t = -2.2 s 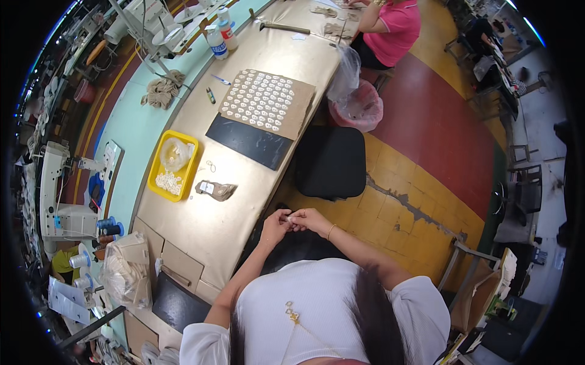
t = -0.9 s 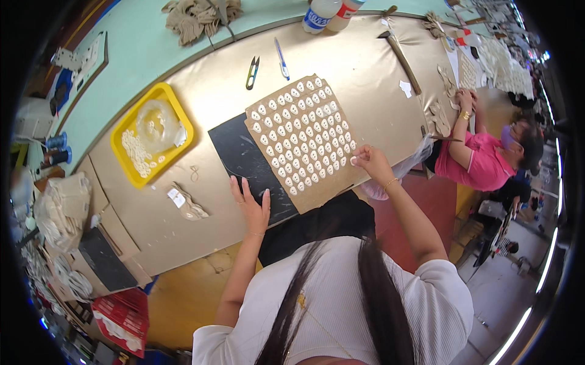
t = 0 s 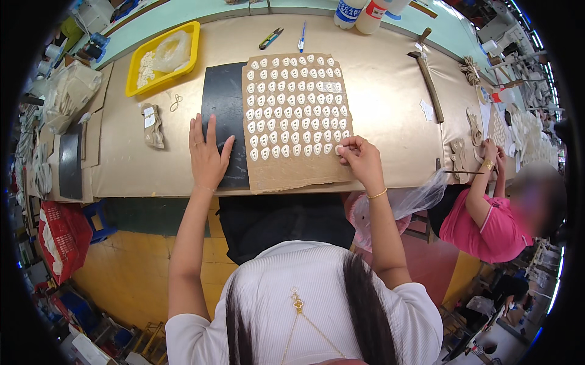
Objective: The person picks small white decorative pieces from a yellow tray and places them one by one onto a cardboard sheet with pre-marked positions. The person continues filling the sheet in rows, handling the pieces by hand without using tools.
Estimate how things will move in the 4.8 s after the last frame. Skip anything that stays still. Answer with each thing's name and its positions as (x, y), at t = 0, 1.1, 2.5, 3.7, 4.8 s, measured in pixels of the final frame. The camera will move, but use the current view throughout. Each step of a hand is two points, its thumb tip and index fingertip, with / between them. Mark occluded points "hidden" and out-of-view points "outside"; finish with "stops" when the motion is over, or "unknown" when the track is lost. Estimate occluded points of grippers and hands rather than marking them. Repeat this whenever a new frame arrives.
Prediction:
clear plastic bag: (173, 51) (173, 51) (184, 43) (176, 47) (185, 86)
handful of white pieces: hidden hidden (186, 50) (184, 54) (199, 81)
left hand: (231, 139)/(213, 116) (224, 133)/(204, 113) (164, 56)/(160, 47) (158, 51)/(151, 42) (181, 76)/(199, 56)
right hand: (339, 148)/(342, 146) (343, 152)/(357, 129) (203, 40)/(207, 32) (200, 51)/(204, 34) (215, 102)/(200, 96)

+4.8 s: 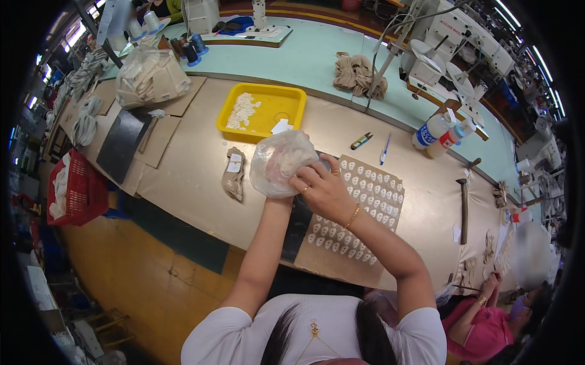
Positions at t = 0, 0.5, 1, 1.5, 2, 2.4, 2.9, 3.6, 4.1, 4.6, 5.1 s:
clear plastic bag: (282, 163) (281, 173) (385, 165) (457, 324) (415, 294) (429, 296) hidden hidden hidden hidden hidden
handful of white pieces: (292, 162) (290, 174) (312, 184) (322, 220) (334, 252) (349, 260) (354, 257) (334, 259) (334, 280) (323, 269) (323, 269)
white teardrop piece: hidden hidden hidden hidden hidden hidden hidden hidden (348, 277) (385, 263) (377, 265)
left hand: (276, 147)/(296, 134) (278, 156)/(296, 144) (309, 161)/(318, 157) (331, 199)/(339, 203) (340, 231)/(355, 231) (356, 242)/(370, 241) (366, 243)/(374, 244) (345, 248)/(353, 249) (346, 270)/(354, 265) (333, 255)/(344, 257) (333, 255)/(342, 255)
right hand: (302, 190)/(294, 181) (303, 167)/(309, 151) (386, 173)/(380, 161) (452, 326)/(457, 318) (402, 283)/(401, 280) (435, 286)/(442, 283) (411, 309)/(411, 310) (430, 303)/(426, 309) (350, 270)/(353, 274) (384, 264)/(383, 258) (376, 264)/(377, 263)

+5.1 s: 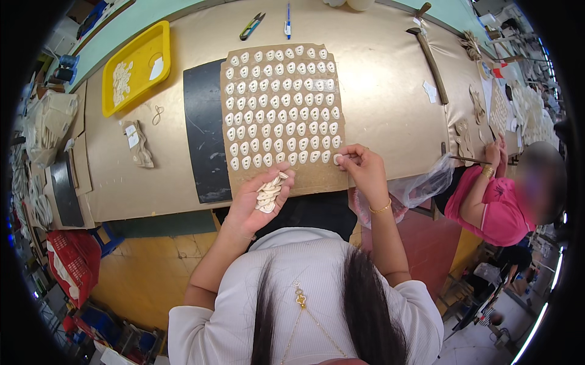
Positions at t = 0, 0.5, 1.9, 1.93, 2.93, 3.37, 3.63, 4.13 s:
handful of white pieces: (269, 193) (276, 195) (221, 213) (221, 213) (228, 206) (225, 208) (226, 209) (233, 209)
white teardrop piece: (338, 159) hidden (321, 161) stops
white teardrop piece: hidden (295, 175) (247, 177) stops
left hand: (271, 171)/(284, 166) (282, 174)/(292, 169) (211, 190)/(225, 182) (211, 190)/(225, 182) (219, 182)/(235, 169) (218, 184)/(231, 177) (220, 186)/(234, 177) (224, 182)/(241, 178)
right hand: (339, 158)/(340, 155) (322, 167)/(328, 154) (245, 176)/(245, 171) (245, 175)/(245, 169) (250, 174)/(247, 167) (255, 177)/(258, 174) (253, 177)/(256, 171) (239, 201)/(240, 190)

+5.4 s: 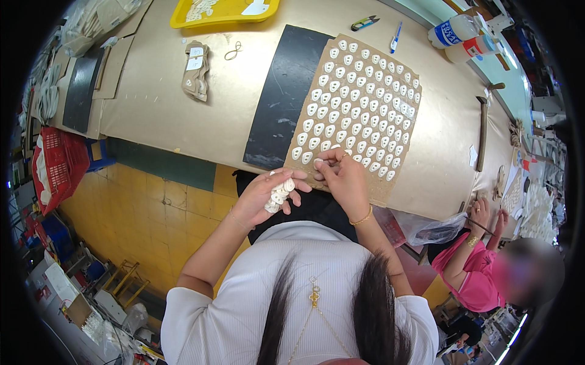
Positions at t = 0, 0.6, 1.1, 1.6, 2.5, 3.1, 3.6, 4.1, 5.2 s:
handful of white pieces: (279, 195) (286, 199) (290, 202) (305, 203) (298, 198) (304, 198) (310, 206) (303, 203) (300, 196)
white teardrop piece: hidden hidden (328, 166) (357, 178) (336, 160) stops
white teardrop piece: hidden hidden hidden hidden hidden (317, 185) (325, 189) (362, 171) (344, 164)
left hand: (288, 169)/(303, 176) (304, 183)/(314, 189) (308, 194)/(316, 199) (324, 191)/(332, 200) (306, 177)/(324, 188) (315, 173)/(323, 185) (323, 180)/(324, 200) (317, 182)/(332, 191) (314, 180)/(319, 180)
right hand: (319, 163)/(321, 162) (307, 175)/(309, 171) (330, 162)/(333, 161) (361, 177)/(360, 170) (338, 160)/(347, 152) (320, 188)/(326, 177) (323, 192)/(331, 188) (362, 170)/(361, 159) (345, 165)/(351, 161)

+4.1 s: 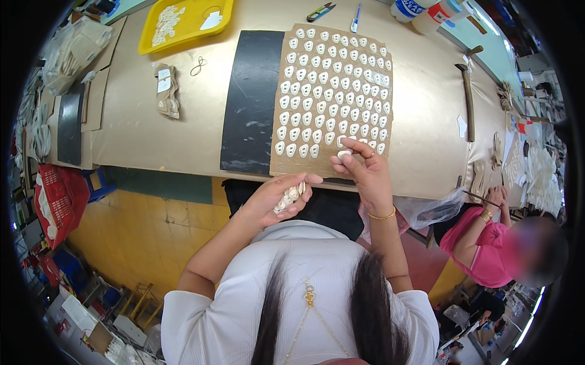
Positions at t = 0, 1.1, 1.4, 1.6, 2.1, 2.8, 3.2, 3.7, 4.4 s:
white teardrop piece: (345, 154) (326, 151) stops
white teardrop piece: hidden (302, 178) (302, 175) (306, 181) (341, 159) (339, 155) stops
white teardrop piece: hidden hidden hidden hidden hidden (308, 174) (307, 174) (361, 158) (347, 159)
left hand: (300, 173)/(318, 180) (296, 172)/(302, 171) (296, 170)/(302, 168) (298, 171)/(306, 172) (298, 168)/(313, 170) (300, 171)/(316, 166) (302, 174)/(319, 170) (304, 170)/(320, 170) (298, 170)/(315, 174)
right hand: (345, 154)/(343, 143) (328, 152)/(333, 147) (321, 169)/(320, 158) (311, 187)/(306, 175) (342, 159)/(343, 155) (317, 181)/(313, 166) (319, 180)/(318, 171) (358, 160)/(362, 154) (353, 159)/(354, 155)

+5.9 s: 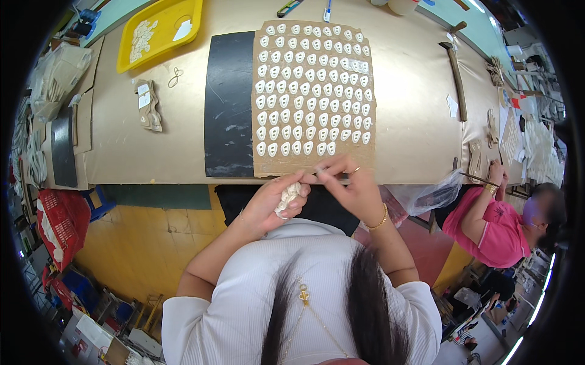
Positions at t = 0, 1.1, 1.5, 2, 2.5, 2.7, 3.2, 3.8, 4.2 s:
handful of white pieces: (288, 199) (285, 197) (284, 194) (285, 192) (288, 196) (291, 198) (290, 197) (302, 205) (299, 206)
white teardrop piece: (319, 171) (353, 148) (346, 152) (343, 148) stops
white teardrop piece: hidden (301, 183) (302, 178) (302, 176) (304, 174) (328, 174) (352, 153) stops
white teardrop piece: hidden hidden hidden hidden hidden hidden hidden (304, 191) (367, 157)
left hand: (296, 172)/(309, 183) (292, 173)/(307, 171) (290, 170)/(305, 170) (291, 167)/(309, 169) (294, 170)/(309, 172) (301, 172)/(317, 176) (301, 169)/(314, 173) (320, 193)/(319, 202) (318, 183)/(328, 190)
right hand: (322, 175)/(327, 172) (354, 151)/(353, 141) (348, 150)/(347, 144) (345, 147)/(349, 140) (314, 185)/(309, 176) (333, 167)/(333, 163) (352, 149)/(357, 146) (314, 187)/(318, 182) (365, 158)/(370, 158)

